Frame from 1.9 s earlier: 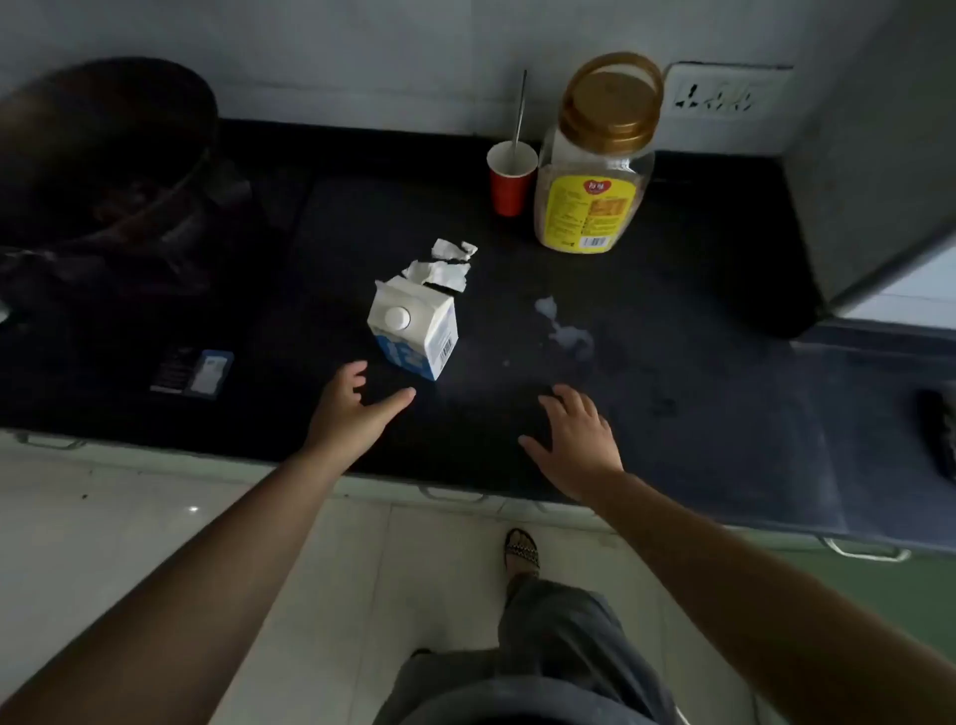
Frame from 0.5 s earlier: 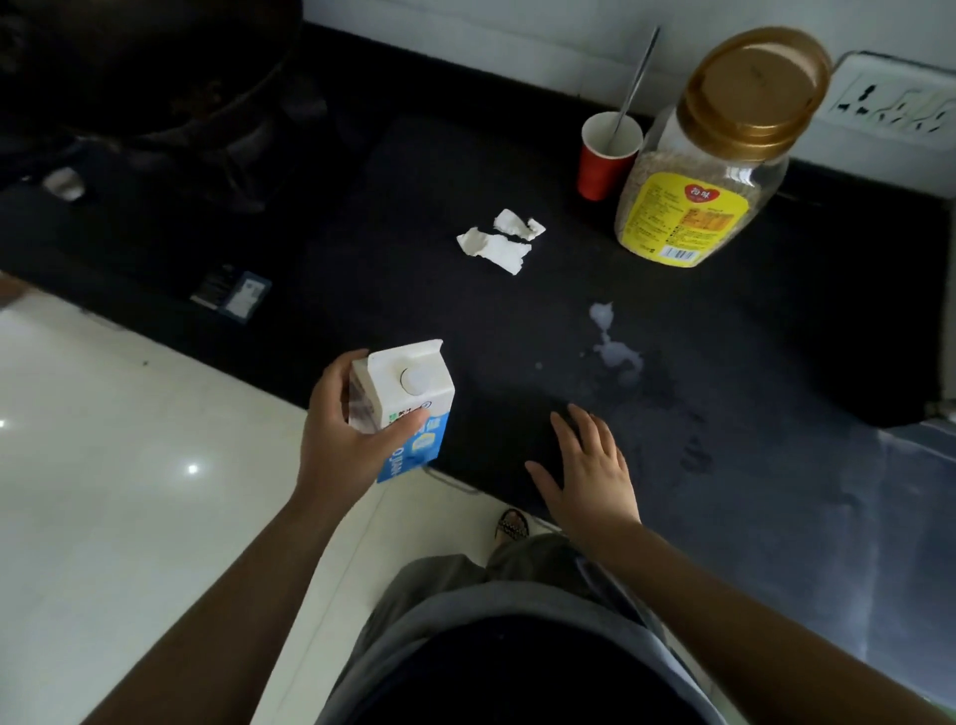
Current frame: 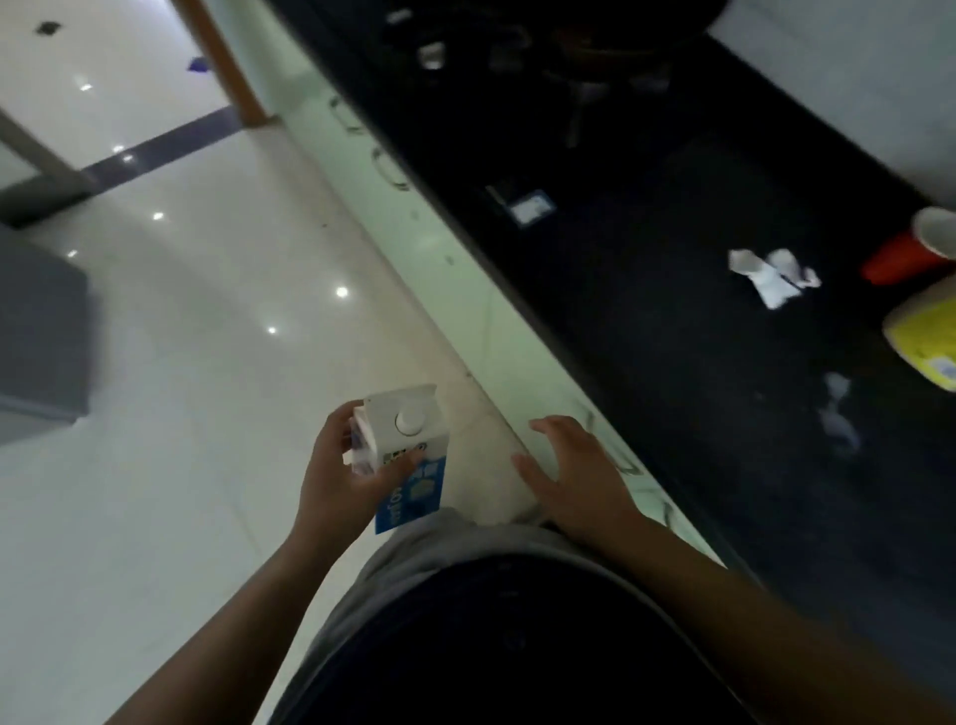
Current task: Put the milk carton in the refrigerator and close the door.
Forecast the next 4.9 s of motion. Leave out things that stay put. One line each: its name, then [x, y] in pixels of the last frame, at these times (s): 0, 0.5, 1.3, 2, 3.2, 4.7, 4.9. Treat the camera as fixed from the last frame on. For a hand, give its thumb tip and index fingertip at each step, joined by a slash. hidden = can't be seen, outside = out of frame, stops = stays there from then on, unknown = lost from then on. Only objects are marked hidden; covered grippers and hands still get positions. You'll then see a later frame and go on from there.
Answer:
blue and white milk carton: [403, 456] [52, 623] outside outside outside outside outside
left hand: [417, 459]/[374, 404] [60, 603]/outside outside outside outside outside outside
right hand: [511, 449]/[526, 418] [203, 481]/[224, 462] outside outside outside outside outside

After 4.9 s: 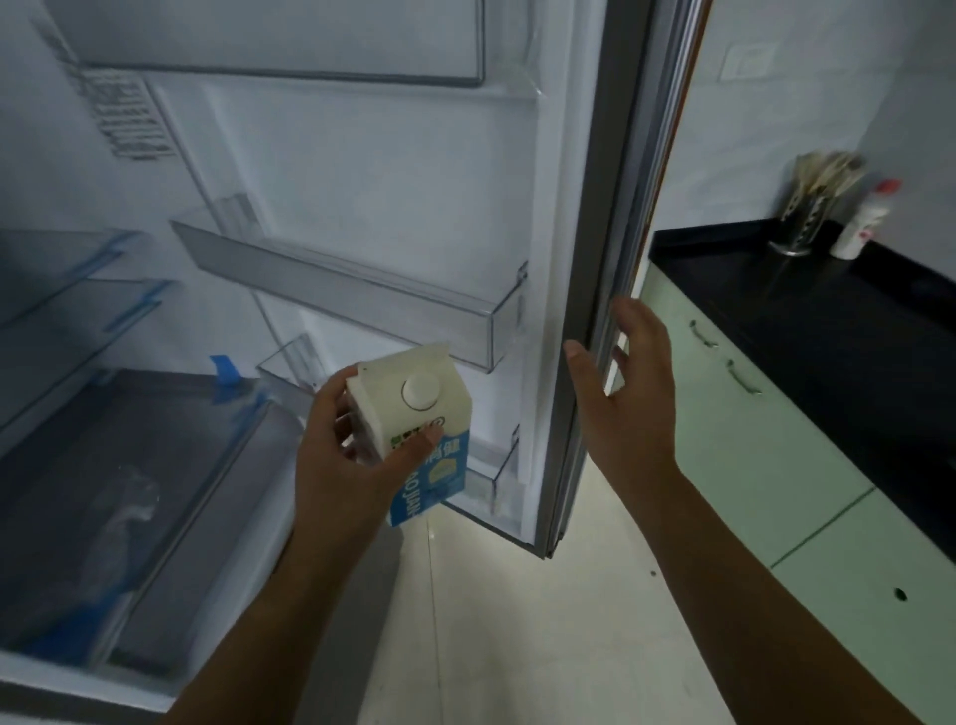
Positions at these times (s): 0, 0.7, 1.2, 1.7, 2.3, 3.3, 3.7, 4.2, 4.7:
blue and white milk carton: [414, 431] [408, 372] [315, 361] outside outside outside outside stops
grey upper refrigerator door: [403, 232] [420, 204] [420, 204] [420, 204] [420, 204] [420, 204] [420, 204] [420, 204] [422, 173]
left hand: [431, 441]/[379, 378] [422, 369]/[375, 318] [331, 352]/[276, 304] outside outside outside outside [294, 216]/[307, 227] [324, 245]/[312, 229]
right hand: [576, 339]/[614, 296] [528, 280]/[526, 245] [416, 259]/[419, 230] [62, 308]/[77, 289] outside outside [114, 186]/[124, 162] [363, 234]/[369, 222] [454, 255]/[460, 247]

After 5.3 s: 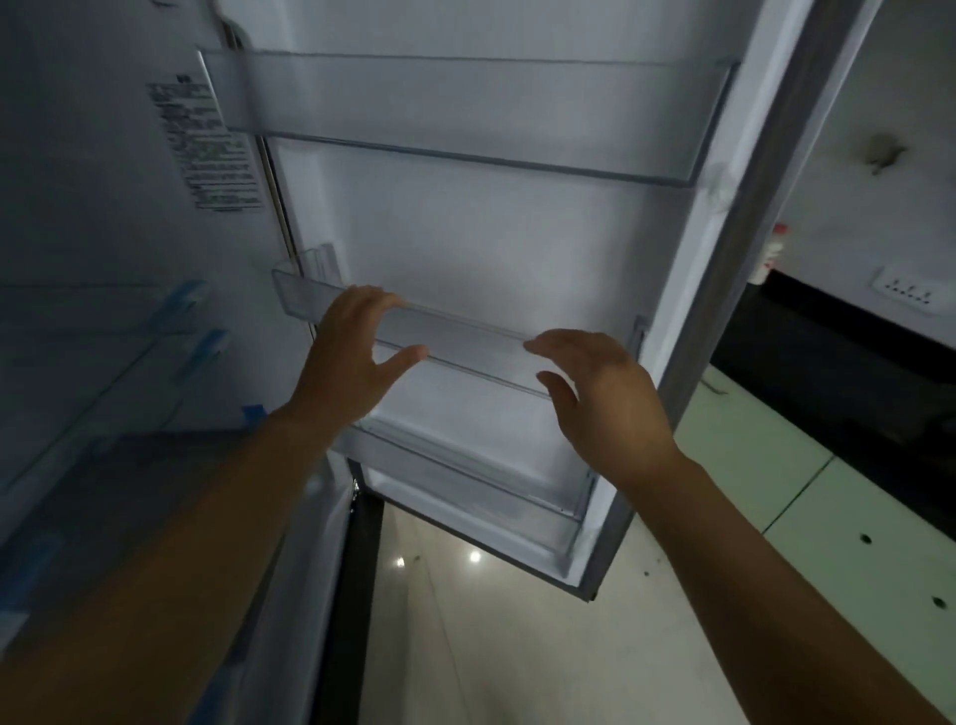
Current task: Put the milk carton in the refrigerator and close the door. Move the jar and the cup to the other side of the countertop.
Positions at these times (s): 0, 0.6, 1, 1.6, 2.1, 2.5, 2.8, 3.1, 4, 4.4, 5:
grey upper refrigerator door: [493, 269] [505, 324] [613, 350] [460, 414] [238, 382] [140, 367] [196, 424] [295, 534] hidden hidden hidden
left hand: [426, 348]/[404, 306] [498, 434]/[490, 384] [545, 468]/[504, 413] [412, 625]/[317, 556] outside [94, 653]/outside outside outside unknown
right hand: [545, 374]/[532, 343] [559, 458]/[563, 399] [683, 441]/[722, 371] [549, 552]/[570, 457] [255, 653]/[213, 507] [147, 626]/[108, 479] [213, 602]/[149, 515] [412, 711]/outside unknown

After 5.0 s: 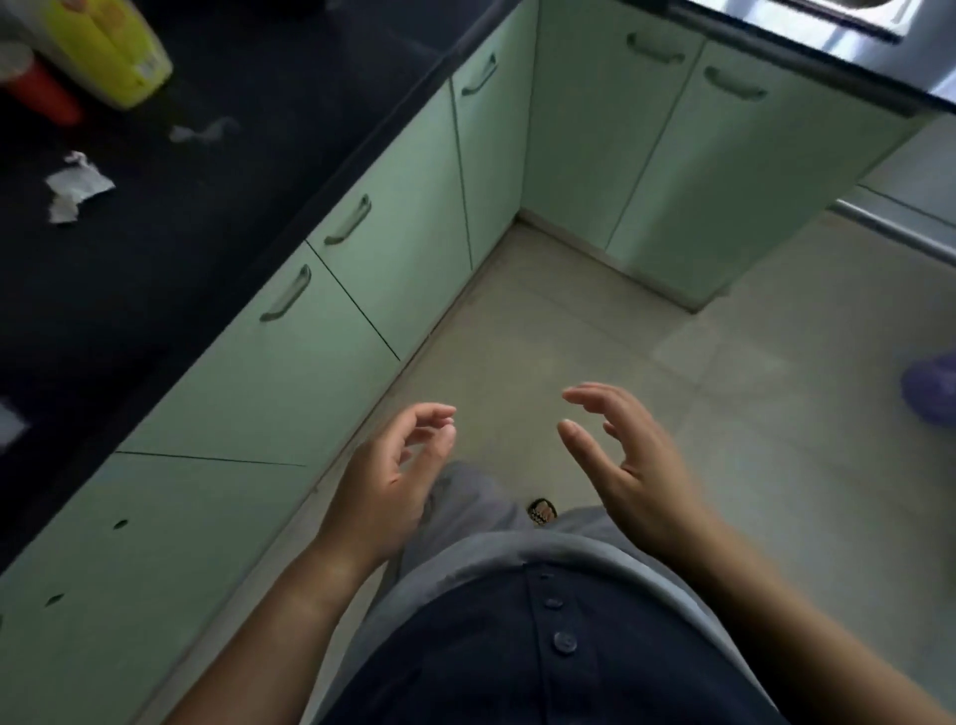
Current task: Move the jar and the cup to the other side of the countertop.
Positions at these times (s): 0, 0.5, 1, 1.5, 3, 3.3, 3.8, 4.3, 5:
jar with gold lid and yellow label: [102, 45] [102, 45] [102, 45] [109, 65] [89, 36] [141, 24] [239, 36] [262, 179] [278, 577]
red paper cup: [33, 84] [33, 84] [33, 84] [33, 84] outside [13, 34] [172, 87] [225, 264] outside
metal spoon: hidden outside outside outside outside outside [60, 2] [96, 221] outside
left hand: [450, 432]/[462, 418] [290, 134]/[299, 136] [139, 106]/[138, 121] [82, 120]/[60, 125] [3, 51]/outside [42, 23]/outside [205, 69]/[123, 54] [260, 235]/[183, 230] [358, 669]/outside
right hand: [562, 425]/[555, 395] [341, 82]/[351, 93] outside outside outside outside outside [148, 58]/[139, 47] [138, 676]/[156, 644]

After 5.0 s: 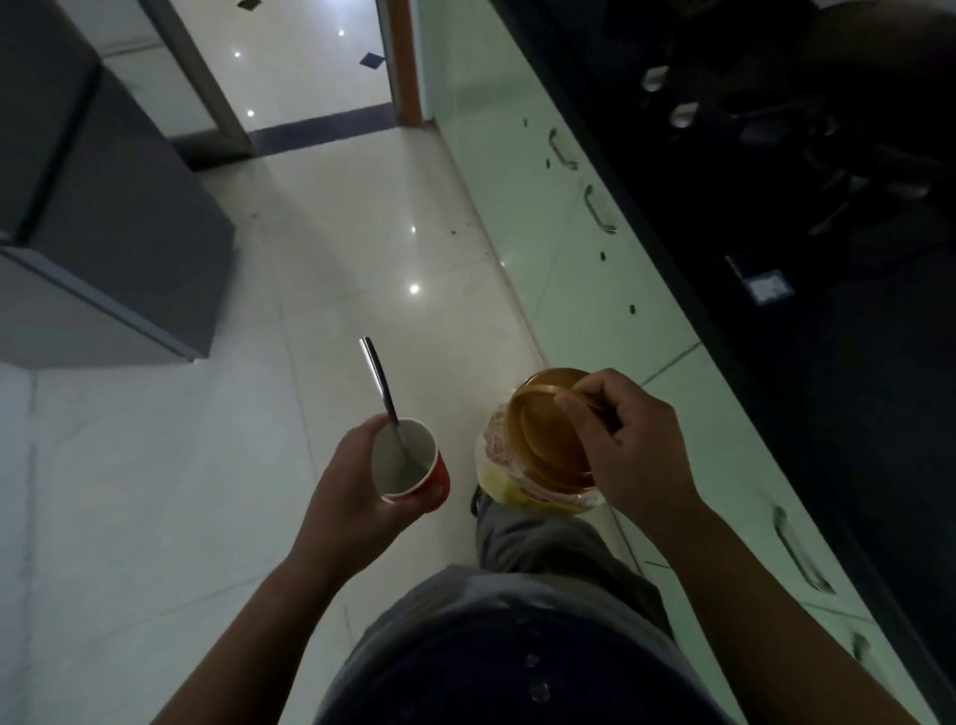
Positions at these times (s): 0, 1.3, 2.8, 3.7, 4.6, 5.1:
jar with gold lid and yellow label: [542, 444] outside outside outside stops
red paper cup: [409, 465] outside outside outside outside outside
metal spoon: [382, 392] outside outside outside outside outside
left hand: [447, 495]/[409, 419] outside outside outside outside outside
right hand: [557, 395]/[568, 405] outside outside outside outside outside

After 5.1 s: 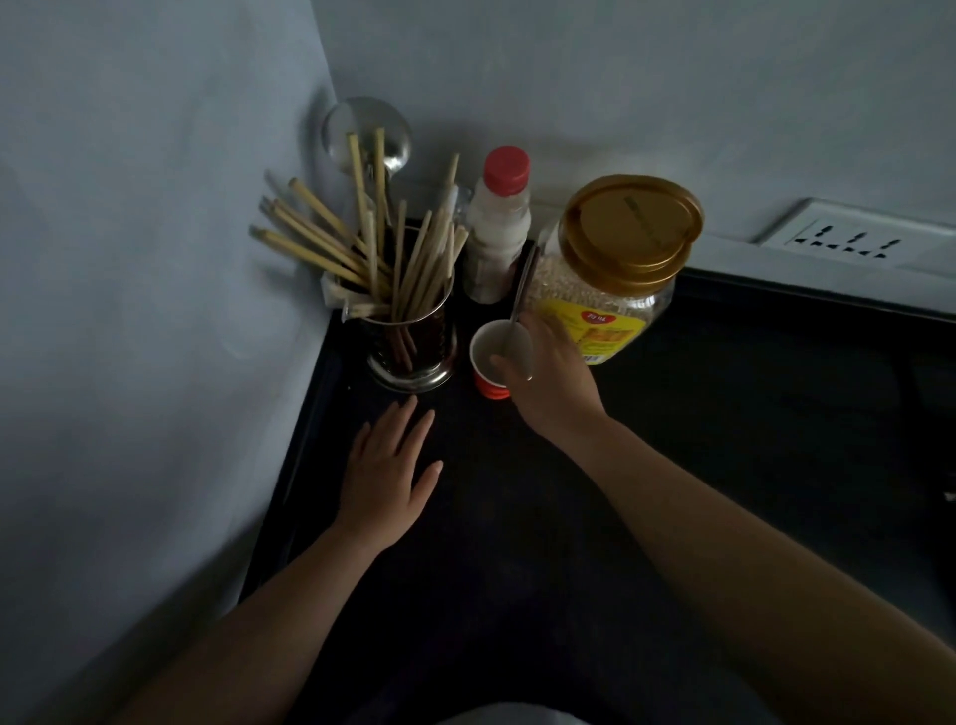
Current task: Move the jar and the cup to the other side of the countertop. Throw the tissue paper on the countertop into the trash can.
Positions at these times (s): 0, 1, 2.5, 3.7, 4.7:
metal spoon: [524, 292] [533, 211] hidden hidden hidden
left hand: [438, 460]/[427, 411] [437, 460]/[427, 411] outside/[635, 682] outside outside
right hand: [495, 356]/[514, 316] [527, 207]/[530, 191] outside outside unknown

